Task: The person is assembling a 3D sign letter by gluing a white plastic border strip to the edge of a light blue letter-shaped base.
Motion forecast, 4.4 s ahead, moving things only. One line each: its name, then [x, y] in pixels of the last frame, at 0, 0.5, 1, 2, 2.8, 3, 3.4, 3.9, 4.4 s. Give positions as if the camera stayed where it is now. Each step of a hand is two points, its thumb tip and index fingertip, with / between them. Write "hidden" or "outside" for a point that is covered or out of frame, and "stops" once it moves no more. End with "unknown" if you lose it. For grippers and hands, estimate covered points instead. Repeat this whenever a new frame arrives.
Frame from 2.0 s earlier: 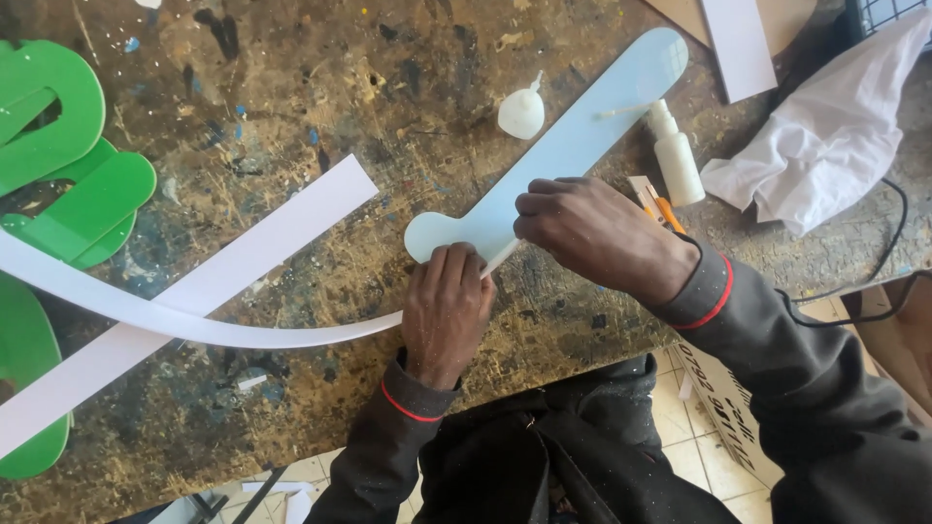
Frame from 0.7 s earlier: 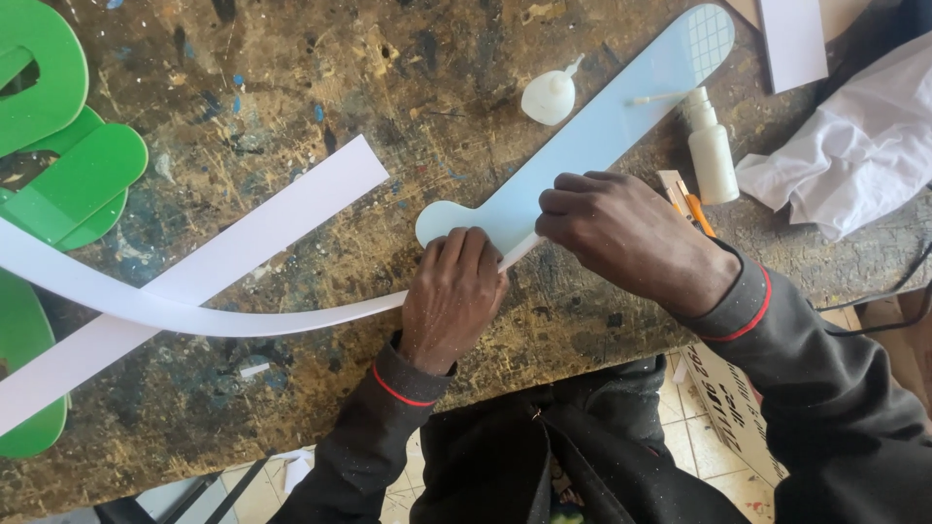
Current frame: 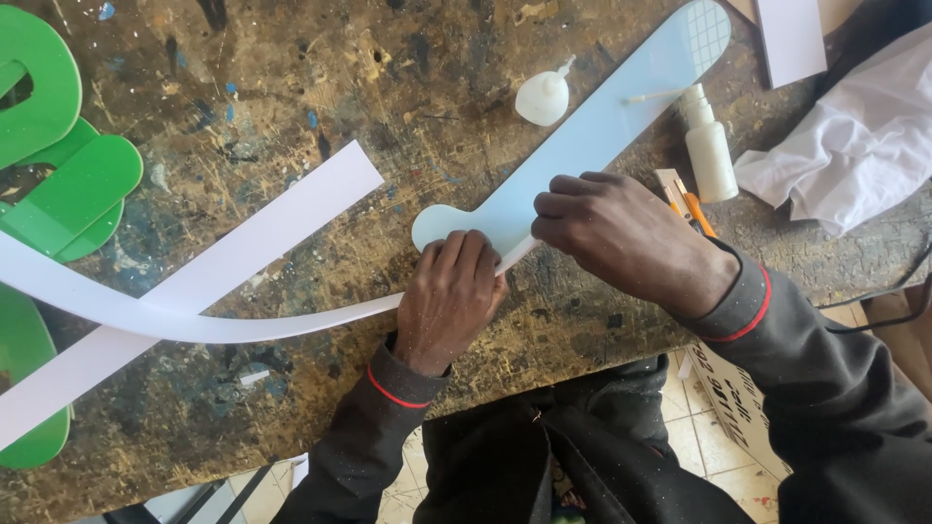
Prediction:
light blue letter-shaped base: [577, 146] [576, 147] [579, 149] [587, 141] [574, 158] [591, 147] [591, 132] stops
long curved white border strip: [218, 330] [222, 332] [220, 333] [231, 309] [257, 301] stops
white glue squeeze bottle: [542, 98] [542, 98] [542, 98] [542, 98] [611, 128] [651, 133] [566, 170] [563, 178] [582, 165]
left hand: [496, 265]/[483, 261] [495, 267]/[479, 261] [494, 265]/[479, 265] [508, 258]/[497, 252] [515, 256]/[504, 238] [516, 261]/[505, 251] [518, 259]/[507, 248] [518, 256]/[506, 246] [516, 259]/[506, 254]
right hand: [554, 222]/[563, 245] [557, 218]/[571, 246] [557, 227]/[558, 239] [614, 177]/[606, 144] [587, 148]/[598, 107] [620, 140]/[639, 110] [524, 172]/[531, 173] [518, 179]/[528, 176] [533, 162]/[542, 163]

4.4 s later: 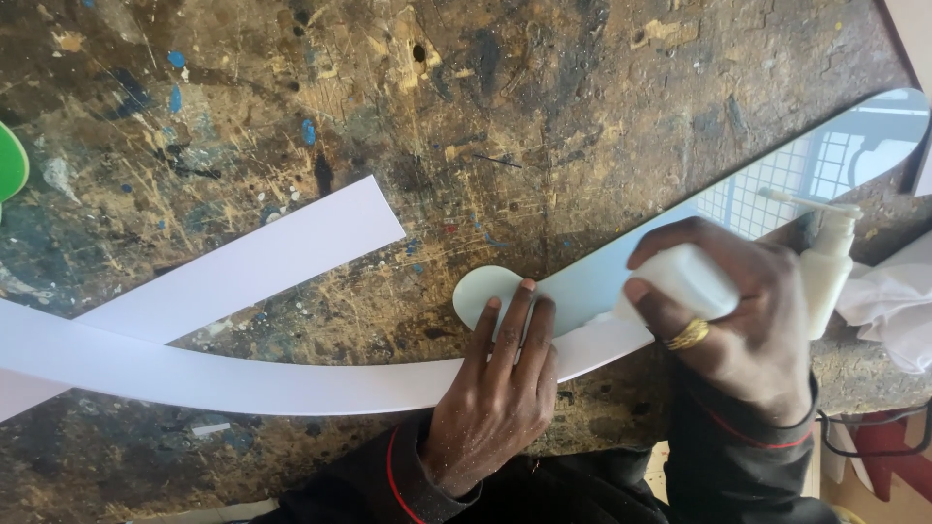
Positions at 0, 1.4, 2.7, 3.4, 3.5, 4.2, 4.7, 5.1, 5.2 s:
light blue letter-shaped base: [690, 211] [688, 237] [662, 210] [647, 212] [647, 215] [628, 224] [617, 245] [609, 259] [609, 259]
long curved white border strip: [233, 386] [170, 405] [214, 422] [240, 395] [240, 397] [246, 371] [270, 395] stops
white glue squeeze bottle: [681, 285] [679, 114] [679, 114] [679, 114] [679, 114] [679, 114] hidden hidden hidden
left hand: [559, 353]/[545, 340] [552, 338]/[539, 348] [573, 336]/[563, 336] [533, 379]/[537, 339] [528, 382]/[533, 338] [511, 363]/[520, 344] [518, 361]/[523, 354] [517, 357]/[530, 345] [517, 357]/[530, 345]
right hand: [633, 292]/[632, 274] [716, 335]/[678, 271] [613, 298]/[625, 347] [620, 326]/[638, 347] [620, 313]/[661, 387] [607, 310]/[637, 352] [601, 292]/[623, 356] [599, 286]/[617, 342] [598, 285]/[618, 338]

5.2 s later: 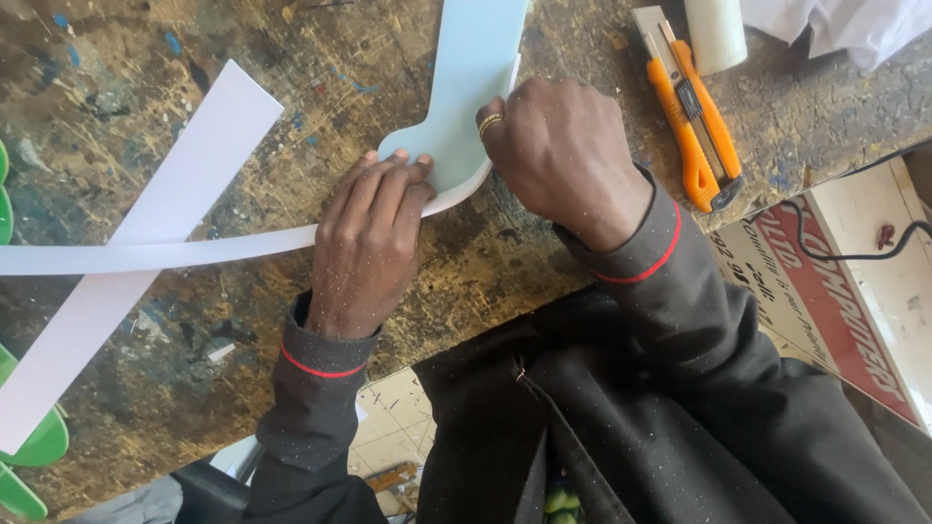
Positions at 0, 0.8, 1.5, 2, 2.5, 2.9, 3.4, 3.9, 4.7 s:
light blue letter-shaped base: [475, 61] [467, 94] [444, 144] stops
long curved white border strip: [189, 253] [199, 259] [201, 266] [221, 259] [226, 259] [229, 259] [230, 258] [221, 261] [218, 261]
left hand: [424, 192]/[431, 175] [433, 196]/[429, 191] [438, 185]/[422, 193] [445, 175]/[444, 179] [439, 175]/[442, 180] [436, 177]/[434, 188] [449, 174]/[438, 188] [436, 185]/[420, 196] [442, 184]/[428, 191]
right hand: [491, 103]/[536, 155] [501, 118]/[578, 167] [526, 123]/[497, 136] [504, 120]/[510, 139] [502, 117]/[509, 134] [500, 122]/[509, 137] [503, 123]/[511, 140] [494, 116]/[507, 131] [508, 127]/[513, 145]

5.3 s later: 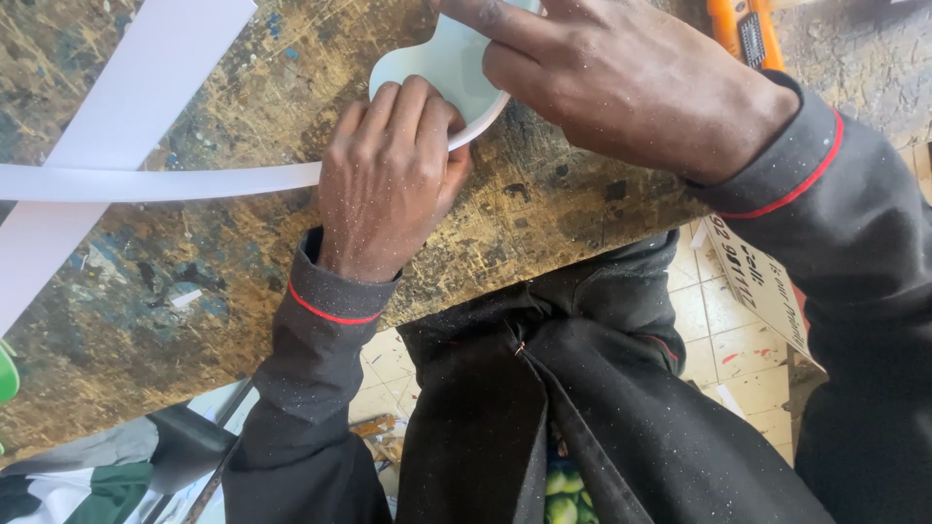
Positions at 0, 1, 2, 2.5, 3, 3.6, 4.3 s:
light blue letter-shaped base: [454, 61] outside outside outside outside outside outside
long curved white border strip: [175, 185] [153, 187] [167, 168] [168, 172] [163, 168] [133, 168] [123, 186]
white glue squeeze bottle: hidden hidden outside outside [552, 1] outside outside
left hand: [449, 117]/[436, 121] [448, 119]/[445, 140] [471, 123]/[454, 139] [470, 126]/[454, 137] [460, 115]/[448, 141] [455, 103]/[440, 143] [470, 120]/[452, 130]
right hand: [537, 49]/[540, 74] outside outside [473, 6]/outside [502, 11]/outside outside outside

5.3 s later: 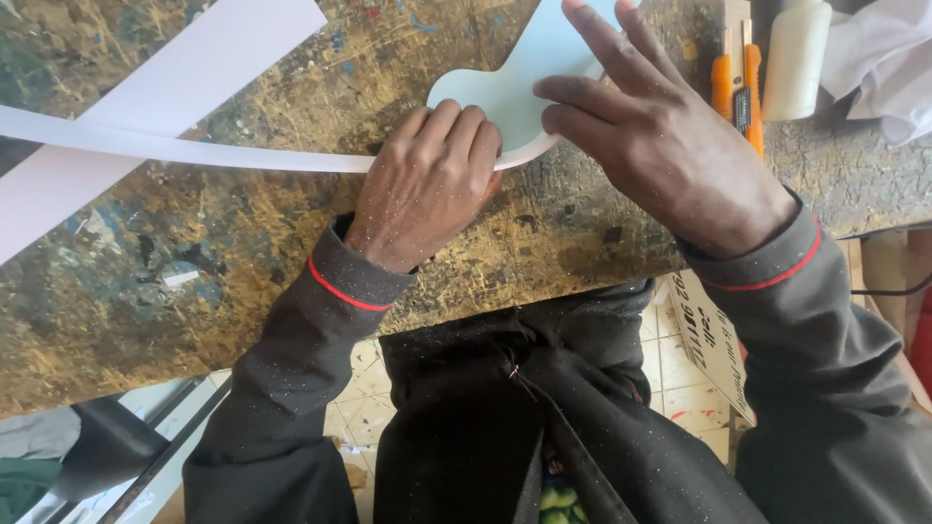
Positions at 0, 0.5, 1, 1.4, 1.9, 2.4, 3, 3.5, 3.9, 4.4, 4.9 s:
light blue letter-shaped base: [542, 58] [517, 82] [517, 88] [516, 81] [518, 84] [515, 86] [530, 73] [529, 77] [536, 76] [539, 74] [553, 52]
long curved white border strip: [204, 153] [211, 153] [222, 154] [225, 151] [237, 152] [229, 154] [231, 149] [228, 147] [233, 147] [242, 141] [229, 138]
right hand: [566, 134]/[554, 121] [571, 114]/[554, 116] [572, 117]/[563, 119] [558, 107]/[574, 123] [556, 122]/[569, 125] [582, 108]/[560, 107] [575, 127]/[587, 175] [557, 138]/[571, 160] [561, 134]/[584, 170] [559, 142]/[573, 165] [559, 128]/[583, 164]

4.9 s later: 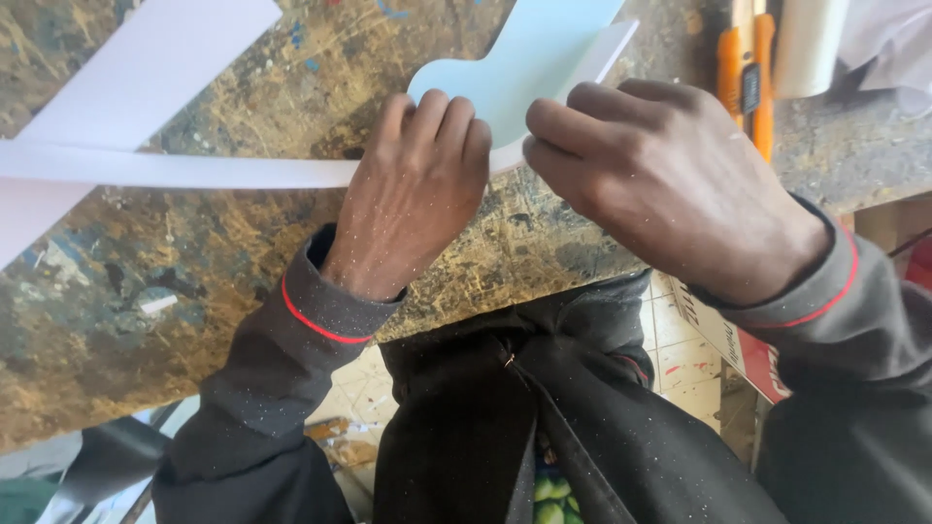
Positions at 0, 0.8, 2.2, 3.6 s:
light blue letter-shaped base: [542, 44] outside outside outside
long curved white border strip: [189, 172] [139, 162] [139, 159] [147, 172]
white spray bottle with long nozzle: [808, 44] outside outside outside
left hand: [469, 129]/[456, 163] [492, 135]/[469, 138] [493, 125]/[467, 163] [518, 123]/[510, 158]
right hand: [553, 127]/[581, 168] [646, 28]/outside outside outside

